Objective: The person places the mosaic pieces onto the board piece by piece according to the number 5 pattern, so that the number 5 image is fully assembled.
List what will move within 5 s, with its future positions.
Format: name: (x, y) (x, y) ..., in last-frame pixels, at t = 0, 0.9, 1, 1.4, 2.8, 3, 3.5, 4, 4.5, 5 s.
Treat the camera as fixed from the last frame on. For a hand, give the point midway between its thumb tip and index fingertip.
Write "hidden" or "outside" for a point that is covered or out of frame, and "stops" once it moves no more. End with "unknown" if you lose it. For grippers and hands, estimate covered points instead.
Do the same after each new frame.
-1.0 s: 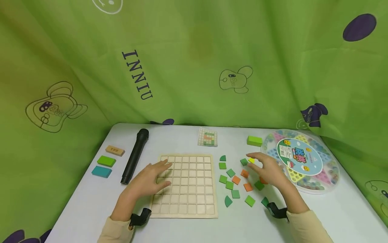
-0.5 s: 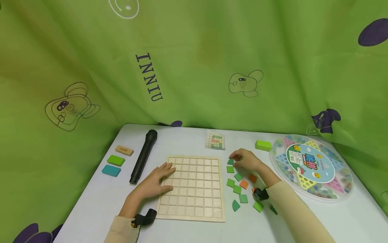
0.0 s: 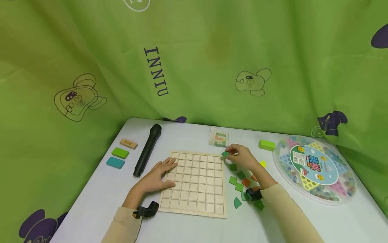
green quarter-circle tile: (226, 154) (188, 163) stops
orange square tile: hidden hidden hidden hidden (255, 176) (254, 173) (219, 166) (188, 168) stops
right hand: (225, 155) (188, 164) (188, 165) (189, 162) (258, 179) (255, 176) (219, 167) (188, 168) (186, 171) (210, 170)

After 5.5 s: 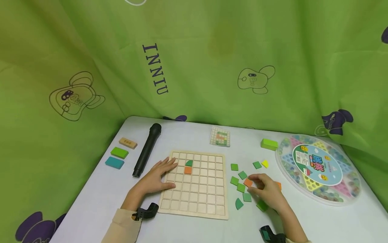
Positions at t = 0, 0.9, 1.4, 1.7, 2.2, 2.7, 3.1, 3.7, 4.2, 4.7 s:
orange square tile: (248, 183) (234, 179) (194, 177) (187, 179) stops
orange square tile: (261, 191) (261, 191) (261, 191) (261, 191) (261, 191) (261, 191) (261, 192) (261, 192) (255, 186) (219, 177)
right hand: (249, 183) (235, 180) (194, 178) (187, 180) (186, 180) (209, 177) (252, 184) (261, 193) (255, 186) (219, 178)

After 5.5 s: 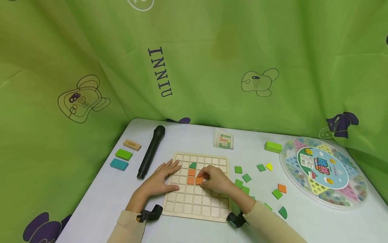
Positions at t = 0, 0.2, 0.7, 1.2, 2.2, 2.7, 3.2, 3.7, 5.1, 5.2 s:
orange square tile: (282, 188) (282, 188) (282, 188) (282, 188) (282, 186) (278, 181) (230, 174) (208, 181) stops
right hand: (199, 183) (199, 183) (214, 176) (270, 178) (282, 189) (277, 183) (229, 176) (207, 181) (239, 169) (239, 170)

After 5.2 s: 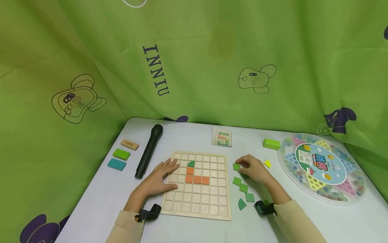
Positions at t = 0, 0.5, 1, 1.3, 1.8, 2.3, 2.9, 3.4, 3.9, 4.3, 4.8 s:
light green square tile: (236, 167) (225, 160) (199, 161) (199, 164) stops
dark green square tile: (245, 175) (245, 175) (245, 175) (245, 175) (245, 175) (245, 175) (245, 175) (240, 169) (211, 161) (207, 164) (206, 164)
right hand: (237, 168) (225, 161) (199, 162) (198, 165) (198, 165) (229, 164) (246, 175) (240, 170) (211, 162) (206, 165) (204, 167)

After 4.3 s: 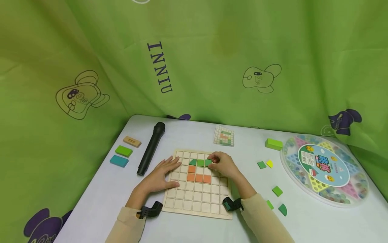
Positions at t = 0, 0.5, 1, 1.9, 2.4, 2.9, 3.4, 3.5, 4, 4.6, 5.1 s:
light green square tile: (238, 181) (238, 181) (238, 181) (239, 180) (237, 175) (223, 161) (217, 163) stops
right hand: (208, 164) (206, 166) (224, 163) (238, 181) (236, 176) (223, 163) (216, 164) (215, 164) (214, 166) (230, 159) (268, 160)

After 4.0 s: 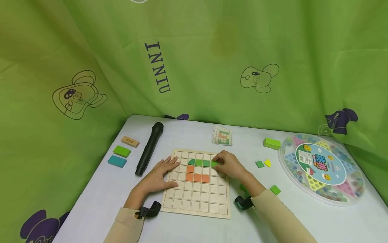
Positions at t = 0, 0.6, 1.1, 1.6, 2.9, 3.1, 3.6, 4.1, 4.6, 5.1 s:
yellow quarter-circle tile: (268, 163) (268, 163) (268, 163) (267, 162) (220, 177) (214, 179) stops
right hand: (212, 166) (228, 158) (266, 159) (268, 162) (221, 176) (213, 179) (212, 180) (212, 179) (234, 174) (243, 186)

